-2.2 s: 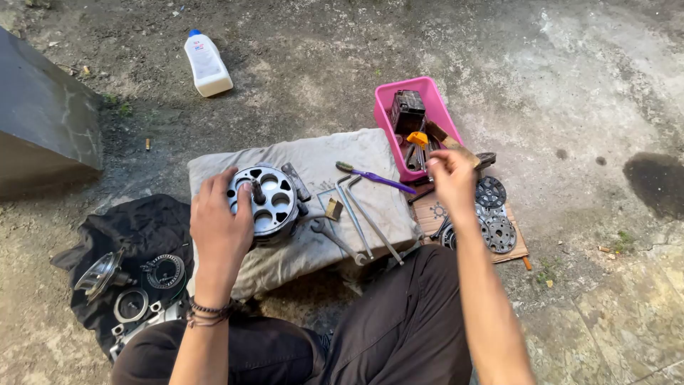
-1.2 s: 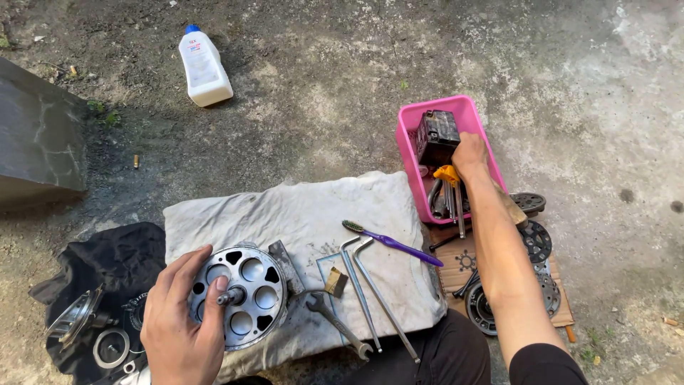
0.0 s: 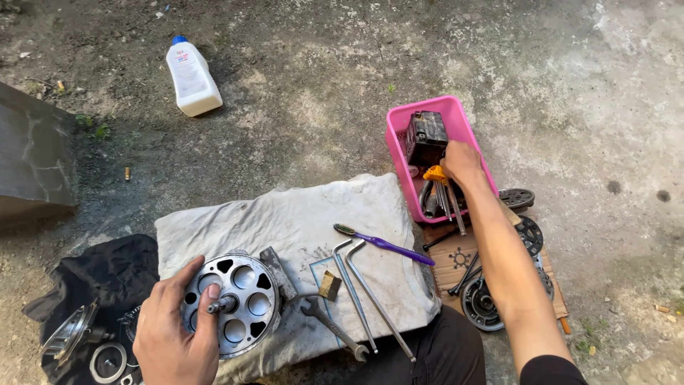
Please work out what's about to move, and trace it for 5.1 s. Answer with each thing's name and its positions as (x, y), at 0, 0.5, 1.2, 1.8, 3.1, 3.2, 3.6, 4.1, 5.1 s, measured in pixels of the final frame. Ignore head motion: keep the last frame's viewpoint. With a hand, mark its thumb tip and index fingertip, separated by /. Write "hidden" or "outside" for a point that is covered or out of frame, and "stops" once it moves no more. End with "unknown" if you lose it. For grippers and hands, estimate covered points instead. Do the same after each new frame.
round metal compressor cylinder block with shaft: (233, 305) (227, 313) (233, 352) (233, 352) (233, 352) (233, 352) (249, 324) (243, 313) (242, 310)
small folded piece of sandpaper: (329, 286) (329, 286) (329, 286) (329, 286) (329, 286) (329, 286) (354, 285) (339, 341) (354, 320)
left hand: (213, 291)/(200, 265) (203, 293)/(189, 267) (215, 360)/(218, 357) (247, 347)/(206, 327) (230, 371)/(194, 325) outside/(184, 317) (277, 337)/(209, 283) (286, 336)/(210, 300) (282, 337)/(209, 311)
right hand: (450, 161)/(452, 162) (464, 234)/(468, 219) (444, 300)/(451, 304) (464, 302)/(471, 303) (387, 351)/(393, 348) (399, 352)/(400, 342) (357, 290)/(347, 274) (368, 319)/(370, 316) (364, 324)/(374, 311)

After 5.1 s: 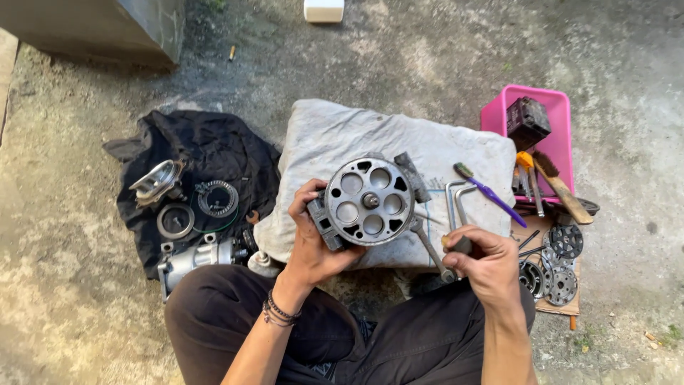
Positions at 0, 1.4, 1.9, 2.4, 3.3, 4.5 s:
round metal compressor cylinder block with shaft: (368, 202) (373, 189) stops
small folded piece of sandpaper: (460, 246) (436, 189) (415, 184) (412, 182) (417, 183) (410, 205)
left hand: (371, 245)/(317, 196) (402, 231)/(351, 135) (404, 234)/(351, 139) (402, 234)/(350, 142) (406, 236)/(350, 145) (407, 229)/(345, 142)
right hand: (443, 257)/(453, 249) (425, 196)/(425, 185) (409, 189)/(415, 180) (412, 186)/(415, 179) (414, 187)/(419, 179) (409, 209)/(409, 198)

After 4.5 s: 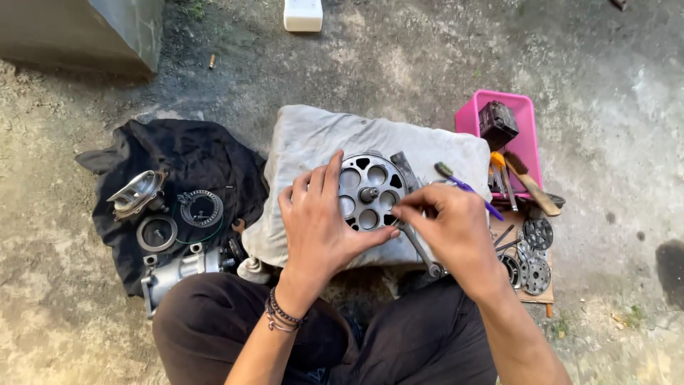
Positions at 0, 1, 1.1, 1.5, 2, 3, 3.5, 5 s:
small folded piece of sandpaper: (407, 211) (401, 221) (395, 220) (382, 212) (390, 209) (472, 255) (417, 223) (385, 216)
left hand: (400, 234)/(337, 151) (371, 251)/(343, 157) (374, 244)/(342, 157) (377, 236)/(334, 164) (377, 235)/(334, 169) (394, 245)/(339, 160) (380, 272)/(346, 165) (372, 262)/(347, 162)
right hand: (400, 215)/(400, 203) (391, 224)/(391, 219) (378, 223)/(382, 220) (368, 221)/(372, 216) (378, 217)/(381, 208) (484, 253)/(470, 244) (403, 229)/(403, 225) (374, 225)/(387, 217)

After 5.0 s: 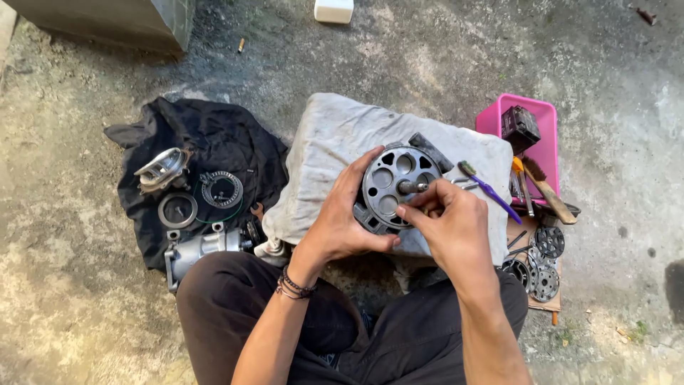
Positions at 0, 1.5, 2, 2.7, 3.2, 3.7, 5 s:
small folded piece of sandpaper: (411, 206) (392, 200) (389, 199) (434, 213) (420, 214) (415, 206) (418, 207)
right hand: (400, 214)/(413, 208) (375, 201)/(384, 196) (375, 202)/(382, 198) (437, 211)/(428, 213) (410, 215)/(415, 215) (406, 211)/(411, 209) (410, 212)/(411, 204)

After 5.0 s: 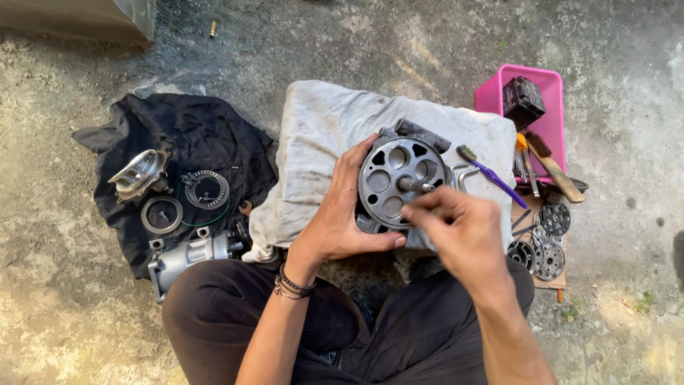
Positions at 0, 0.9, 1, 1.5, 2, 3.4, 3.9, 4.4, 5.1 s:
round metal compressor cylinder block with shaft: (402, 183) (401, 183) (401, 181) (399, 180) (395, 180) (396, 184) (396, 178) (397, 170) (397, 170)
small folded piece of sandpaper: (418, 210) (403, 218) (404, 220) (386, 209) (387, 199) (466, 242) (455, 226) (438, 226) (453, 252)
left hand: (405, 248)/(376, 139) (405, 247)/(376, 137) (405, 246)/(376, 137) (394, 238)/(373, 136) (395, 238)/(371, 139) (397, 242)/(367, 141) (399, 231)/(360, 133) (418, 226)/(416, 207) (453, 273)/(464, 246)
right hand: (409, 215)/(409, 207) (398, 223)/(393, 216) (400, 228)/(396, 221) (381, 210)/(377, 208) (382, 202)/(384, 196) (486, 239)/(464, 245) (463, 229)/(461, 210) (442, 235)/(442, 220) (457, 266)/(454, 251)

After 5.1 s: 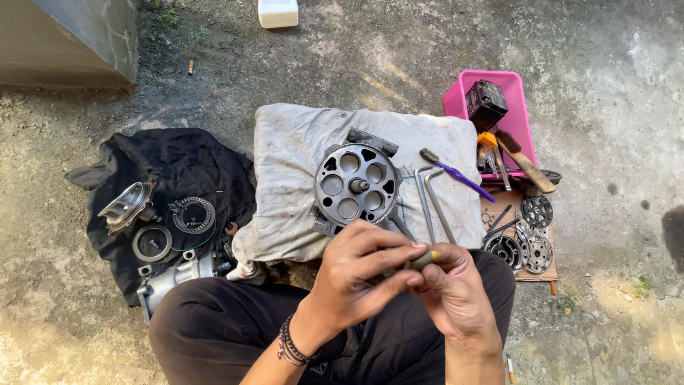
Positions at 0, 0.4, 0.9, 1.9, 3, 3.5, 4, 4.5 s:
small folded piece of sandpaper: (423, 259) (428, 256) (411, 244) (397, 187) (390, 176) (380, 168) (379, 159) (372, 165)
left hand: (419, 277)/(423, 251) (419, 269)/(425, 252) (399, 248)/(398, 244) (382, 231)/(339, 140) stops
right hand: (432, 273)/(430, 258) (430, 267)/(442, 245) (410, 254)/(410, 242) (395, 198)/(393, 183) (384, 182)/(387, 172) (377, 173)/(375, 163) (375, 164)/(374, 156) (369, 170)/(368, 162)

